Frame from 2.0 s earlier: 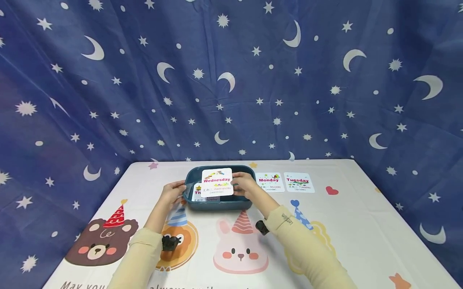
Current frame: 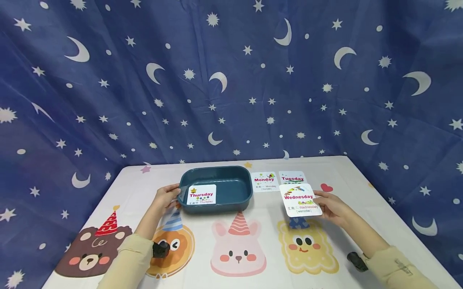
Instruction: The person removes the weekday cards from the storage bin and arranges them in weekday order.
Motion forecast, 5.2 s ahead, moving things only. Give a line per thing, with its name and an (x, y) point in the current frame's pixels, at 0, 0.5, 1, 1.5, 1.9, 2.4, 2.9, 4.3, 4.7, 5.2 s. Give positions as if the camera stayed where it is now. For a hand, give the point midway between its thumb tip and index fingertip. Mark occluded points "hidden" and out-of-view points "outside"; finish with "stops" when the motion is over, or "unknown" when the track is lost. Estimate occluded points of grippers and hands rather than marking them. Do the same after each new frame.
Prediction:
white Wednesday card: (300, 200) (313, 196) (319, 179) (325, 180) (326, 181) (324, 180) (323, 182) hidden (323, 182) (323, 182)
right hand: (310, 195) (325, 197) (331, 185) (338, 185) (339, 183) (337, 185) (335, 185) unknown

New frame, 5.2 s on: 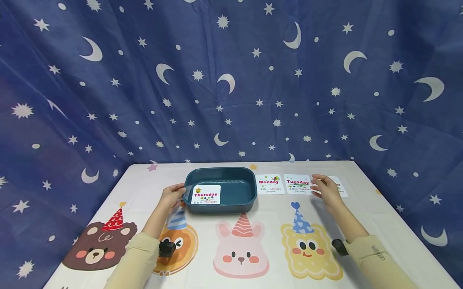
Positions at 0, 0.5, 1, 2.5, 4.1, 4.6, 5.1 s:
right hand: (313, 177) (290, 176) (268, 176) (229, 181) (221, 189) (219, 190) (216, 191)

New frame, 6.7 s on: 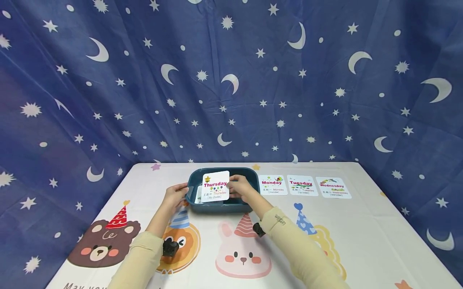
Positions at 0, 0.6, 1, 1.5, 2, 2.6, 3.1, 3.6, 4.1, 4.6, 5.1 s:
white Thursday card: (216, 186) (225, 184) (230, 182) (240, 186) (255, 193) (273, 204) (282, 210) (279, 210) stops
right hand: (226, 184) (235, 181) (241, 179) (253, 183) (267, 190) (284, 201) (292, 208) stops

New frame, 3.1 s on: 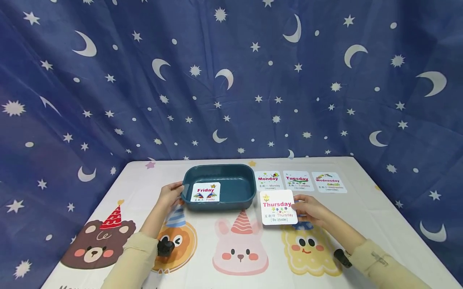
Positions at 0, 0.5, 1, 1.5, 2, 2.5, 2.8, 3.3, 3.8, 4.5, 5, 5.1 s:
right hand: (289, 204) (286, 206) (286, 206) (285, 206) (286, 205) (284, 198) (278, 193) (267, 189) (256, 184) (235, 182) (232, 182) (231, 182)

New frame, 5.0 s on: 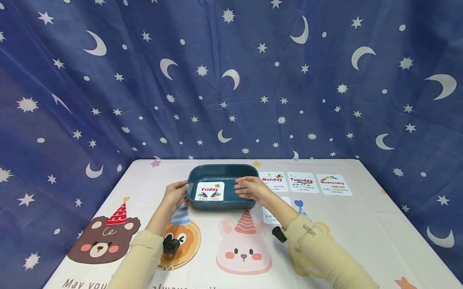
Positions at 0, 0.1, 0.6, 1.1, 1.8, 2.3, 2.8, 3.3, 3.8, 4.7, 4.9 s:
white Friday card: (210, 191) (210, 191) (210, 191) (210, 191) (207, 191) (207, 190) (207, 189) (210, 189) (211, 187) (214, 179) (214, 180)
right hand: (236, 182) (236, 181) (228, 182) (224, 185) (223, 186) unknown

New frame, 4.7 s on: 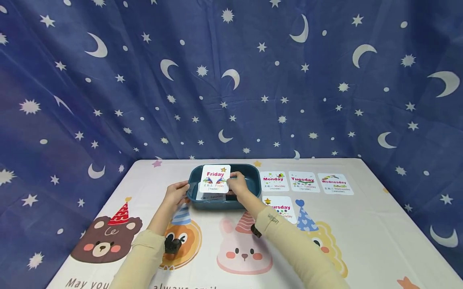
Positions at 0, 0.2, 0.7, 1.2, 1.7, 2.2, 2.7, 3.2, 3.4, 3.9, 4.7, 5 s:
white Friday card: (215, 179) (215, 180) (219, 181) (228, 186) (242, 193) (259, 198) (278, 207) (297, 210) (303, 211) (315, 212) stops
right hand: (227, 179) (228, 179) (232, 180) (240, 185) (255, 191) (271, 196) (288, 205) (306, 209) (312, 210) (324, 212) stops

